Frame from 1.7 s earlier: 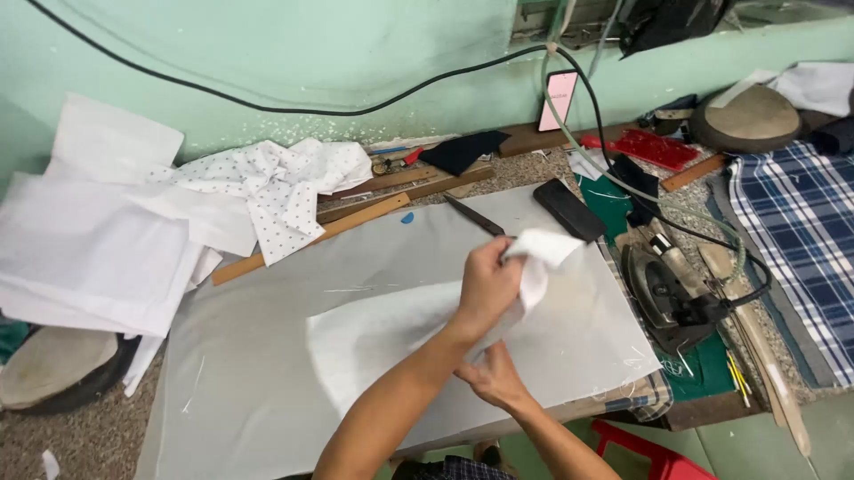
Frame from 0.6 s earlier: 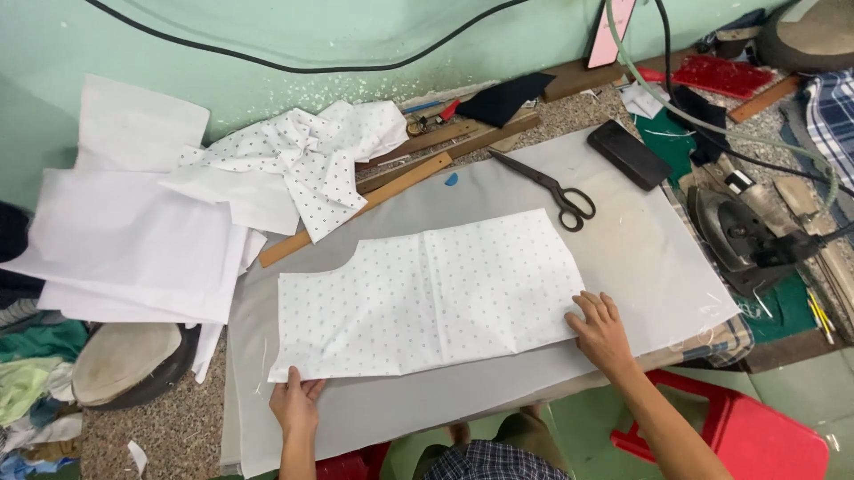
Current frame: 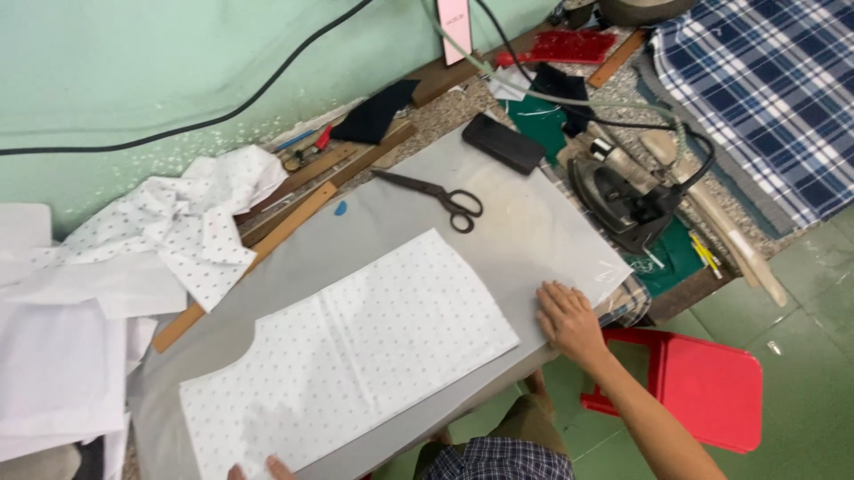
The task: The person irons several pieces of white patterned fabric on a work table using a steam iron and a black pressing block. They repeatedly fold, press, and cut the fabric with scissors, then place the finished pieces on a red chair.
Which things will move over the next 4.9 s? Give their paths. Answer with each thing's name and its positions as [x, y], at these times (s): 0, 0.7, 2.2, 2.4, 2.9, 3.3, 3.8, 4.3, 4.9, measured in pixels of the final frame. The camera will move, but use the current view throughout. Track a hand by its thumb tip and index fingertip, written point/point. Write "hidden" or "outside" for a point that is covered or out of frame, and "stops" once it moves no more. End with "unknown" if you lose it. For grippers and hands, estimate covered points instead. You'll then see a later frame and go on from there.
large white patterned shirt panel: [344, 357] [392, 342] stops
steam iron: [624, 193] [624, 193] [280, 400] [312, 395] [397, 353] [472, 304] [487, 287] [488, 286] [463, 295]
black pressing block: [503, 144] [503, 144] [503, 144] [503, 144] [503, 144] [503, 144] [503, 144] [531, 121] [325, 374]
left hand: [276, 426]/[255, 431] [599, 314]/[569, 286] [238, 432]/[218, 422] [252, 412]/[230, 398] [309, 386]/[282, 369] [303, 382]/[275, 365] [500, 163]/[505, 147] [534, 117]/[544, 108] [346, 369]/[317, 351]
right hand: [536, 316]/[537, 289] [653, 204]/[661, 176] [220, 423]/[244, 404] [252, 409]/[283, 394] [354, 347]/[379, 340] [435, 293]/[460, 287] [448, 273]/[472, 265] [450, 275]/[475, 269] [424, 297]/[445, 284]

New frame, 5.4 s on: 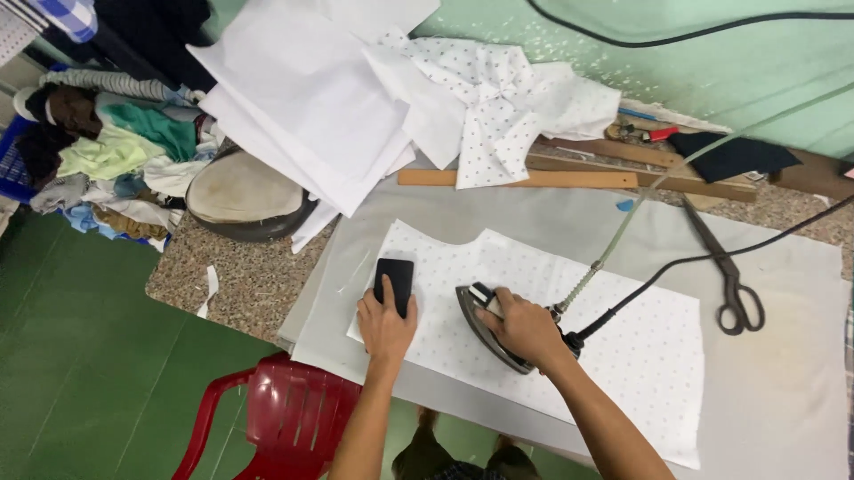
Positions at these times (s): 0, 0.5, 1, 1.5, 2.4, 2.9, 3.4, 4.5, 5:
steam iron: [510, 327] [521, 282] [609, 309] [687, 344] [811, 449] [701, 394] [512, 363] outside outside
black pressing block: [391, 293] [436, 277] [456, 266] [460, 273] [648, 315] [404, 299] [403, 301] [732, 402] [799, 403]
left hand: [410, 297]/[384, 278] [451, 289]/[442, 258] [469, 282]/[462, 249] [473, 290]/[476, 255] [662, 341]/[675, 316] [421, 315]/[413, 290] [420, 322]/[413, 291] [750, 442]/[753, 406] [682, 436]/[686, 415]
right hand: [479, 315]/[496, 299] [501, 246]/[525, 260] [616, 270]/[630, 288] [703, 301]/[715, 324] [842, 426]/[843, 416] [688, 401]/[688, 366] [480, 381]/[493, 360] outside outside

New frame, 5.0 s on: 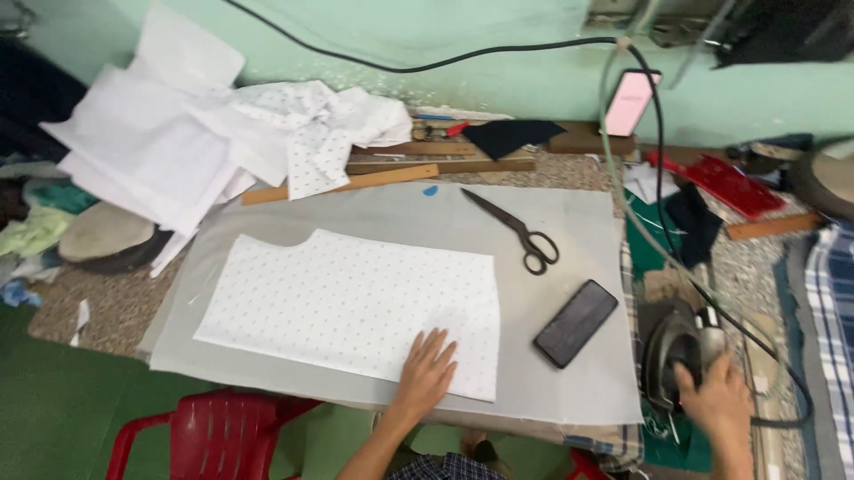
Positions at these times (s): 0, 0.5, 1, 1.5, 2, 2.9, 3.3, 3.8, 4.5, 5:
large white patterned shirt panel: [358, 307] [358, 307] [345, 299] [345, 298] [371, 210] [366, 300] stops
steam iron: [685, 357] [686, 358] [686, 358] [686, 358] [686, 358] [686, 358] [686, 358] [686, 359] [335, 328] [335, 331]
black pressing block: [575, 323] [575, 323] [575, 323] [575, 323] [575, 323] [575, 323] [583, 316] [488, 329] [247, 292] [245, 289]
left hand: [455, 362]/[457, 343] [273, 367]/[270, 366] [342, 373]/[337, 333] [462, 249]/[477, 238] [217, 217]/[222, 224] [284, 308]/[270, 297] [602, 352]/[575, 303] [490, 355]/[492, 319] [253, 303]/[247, 285] [254, 304]/[247, 285]
right hand: [678, 367]/[728, 355] [483, 394]/[482, 373] [467, 362]/[466, 351] [405, 346]/[446, 309] [501, 274]/[494, 266] [575, 427]/[582, 407] [678, 394]/[723, 383] [691, 332]/[699, 338] [289, 344]/[308, 325] [290, 345]/[314, 329]

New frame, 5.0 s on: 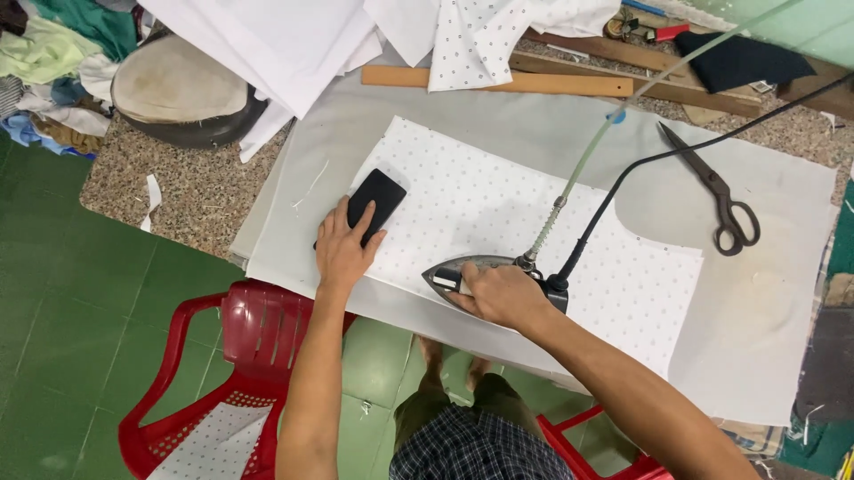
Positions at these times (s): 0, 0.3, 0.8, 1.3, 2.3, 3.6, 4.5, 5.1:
steam iron: [491, 287] [552, 311] [554, 301] [458, 200] [656, 310] [505, 203] [748, 382] [815, 362]
black pressing block: [366, 208] [373, 209] [370, 205] [373, 178] [443, 173] [396, 189] [695, 315] [769, 302]
left hand: [384, 231]/[374, 204] [387, 231]/[377, 205] [382, 228]/[375, 199] [388, 197]/[378, 171] [444, 195]/[450, 165] [412, 205]/[399, 178] [687, 336]/[721, 323] [480, 314]/[476, 310]
right hand: [453, 301]/[476, 285] [524, 326]/[542, 306] [530, 304]/[543, 283] [425, 153]/[452, 162] [701, 264]/[712, 288] [503, 160]/[521, 165] outside outside

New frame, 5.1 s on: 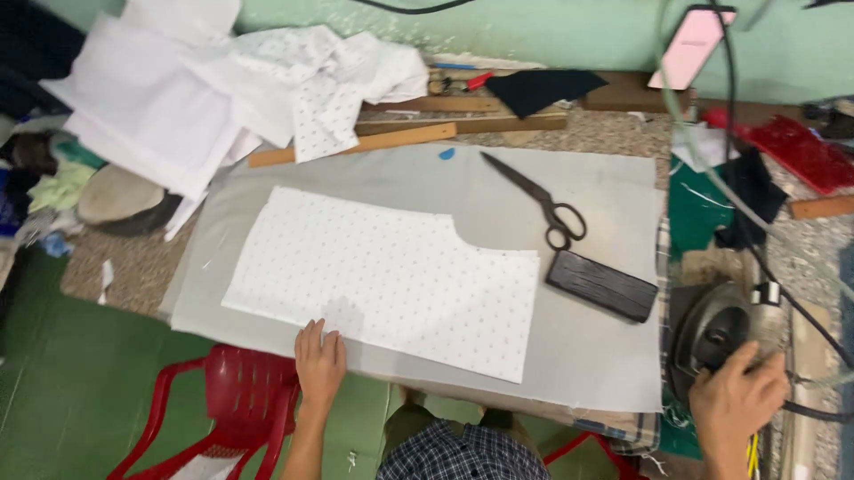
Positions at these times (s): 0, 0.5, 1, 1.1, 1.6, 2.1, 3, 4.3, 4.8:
large white patterned shirt panel: [380, 280] [381, 281] [170, 467] outside outside outside hidden hidden hidden
black pressing block: [600, 285] [600, 285] hidden hidden hidden hidden [608, 285] [621, 260] [621, 260]
long white dotted fabric piece: [323, 91] [323, 91] [323, 91] [323, 91] [323, 91] [323, 91] [323, 91] [371, 210] [446, 248]
left hand: [337, 336]/[335, 333] [294, 334]/[292, 318] outside outside outside outside [311, 287]/[309, 266] [390, 313]/[400, 315] [308, 264]/[316, 262]
right hand: [718, 366]/[756, 345] [514, 375]/[500, 358] [226, 330]/[213, 346] [149, 372]/[144, 378] [32, 462]/[37, 459] [219, 411]/[217, 414] [559, 275]/[582, 265] [394, 276]/[397, 280] [468, 274]/[486, 260]

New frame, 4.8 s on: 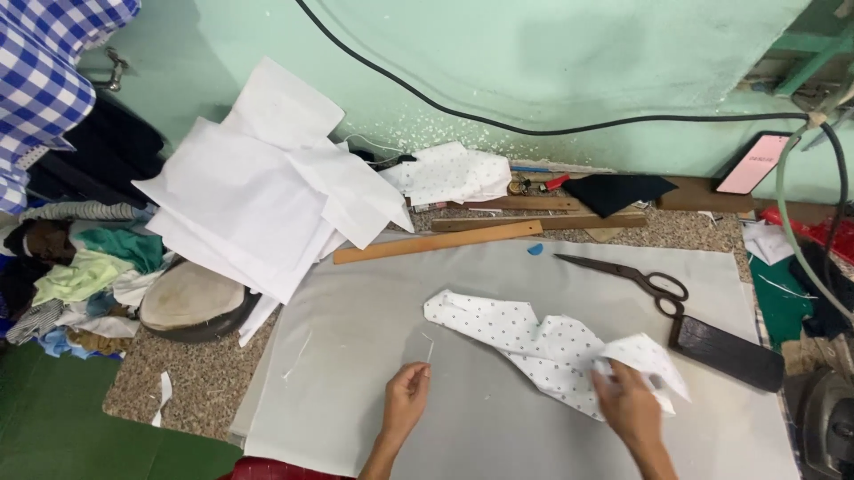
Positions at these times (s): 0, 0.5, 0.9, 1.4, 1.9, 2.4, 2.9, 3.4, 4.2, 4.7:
long white dotted fabric piece: [554, 347] [396, 192] [361, 168] stops
small white dotted yoke piece: [456, 175] [456, 175] [446, 172] [571, 360] [626, 444] [562, 399] [526, 385] [514, 414] [494, 415] [509, 422]
left hand: [426, 372]/[431, 369] [395, 331]/[386, 312] [399, 333]/[385, 311] [417, 340]/[404, 321] outside/[651, 388] [500, 343]/[501, 341] [410, 381]/[412, 383] [369, 420]/[378, 421] [369, 403]/[356, 407] [501, 436]/[488, 423]
right hand: [593, 377]/[606, 360] [409, 202]/[436, 164] [454, 187]/[469, 200] [627, 379]/[633, 389] [637, 449]/[620, 436] [631, 419]/[628, 406] [630, 433]/[621, 426] [637, 479]/[626, 453] [603, 470]/[610, 451] outside

